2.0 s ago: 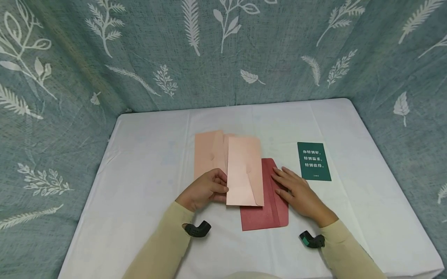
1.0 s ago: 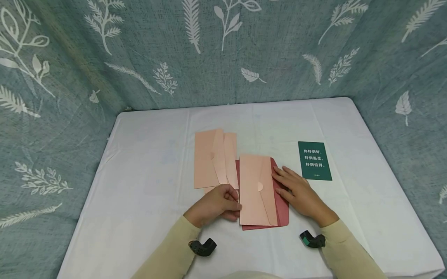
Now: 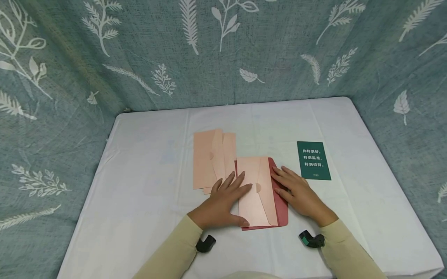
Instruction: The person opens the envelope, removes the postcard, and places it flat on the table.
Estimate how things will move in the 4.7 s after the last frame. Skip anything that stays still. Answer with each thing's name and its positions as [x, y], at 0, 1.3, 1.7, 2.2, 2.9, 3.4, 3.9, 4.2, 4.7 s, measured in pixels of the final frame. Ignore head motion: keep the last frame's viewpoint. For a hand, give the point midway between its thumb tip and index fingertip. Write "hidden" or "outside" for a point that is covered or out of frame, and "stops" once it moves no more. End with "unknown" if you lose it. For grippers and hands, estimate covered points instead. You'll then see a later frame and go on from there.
right hand: [263, 180] [252, 191] [255, 189] [261, 184] [267, 184] unknown

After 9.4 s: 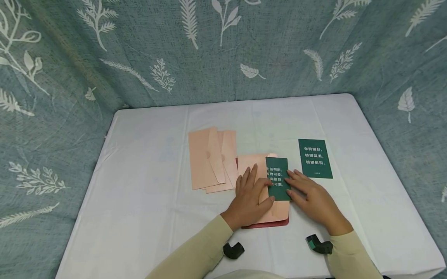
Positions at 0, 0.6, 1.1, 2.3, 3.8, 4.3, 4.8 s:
green postcard with four lines of white text: [277, 179] [278, 177] [279, 178] [283, 176] [291, 171] [297, 169] [305, 166]
right hand: [276, 184] [286, 171] [284, 170] [285, 170] [293, 168] [300, 165] [308, 164]

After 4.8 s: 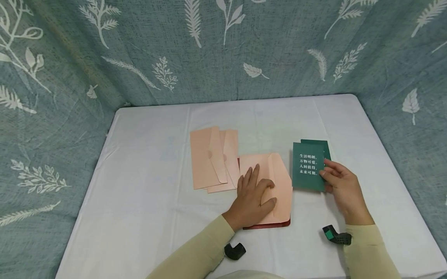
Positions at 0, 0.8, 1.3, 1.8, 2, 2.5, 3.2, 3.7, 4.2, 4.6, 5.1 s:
green postcard with four lines of white text: [308, 167] [318, 162] stops
right hand: [311, 164] [319, 159] [321, 157] [328, 156] [325, 156] [290, 166] [267, 182] [268, 181] unknown

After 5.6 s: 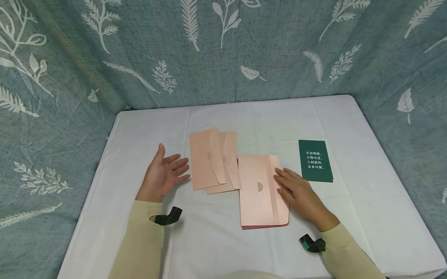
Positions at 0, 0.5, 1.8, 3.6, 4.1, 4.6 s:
pink envelope: [207, 159] [211, 159] [221, 159] [225, 162] [229, 166] [234, 167]
left hand: [164, 150] [169, 147] [182, 145] [198, 142] [207, 149] [213, 156]

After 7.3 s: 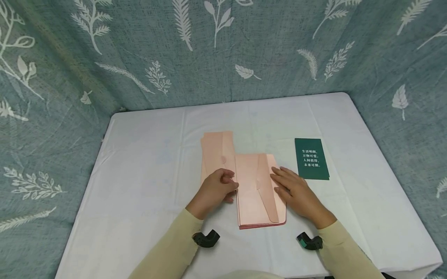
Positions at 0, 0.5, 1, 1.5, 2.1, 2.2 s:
left hand: [228, 179] [236, 179] [243, 194] stops

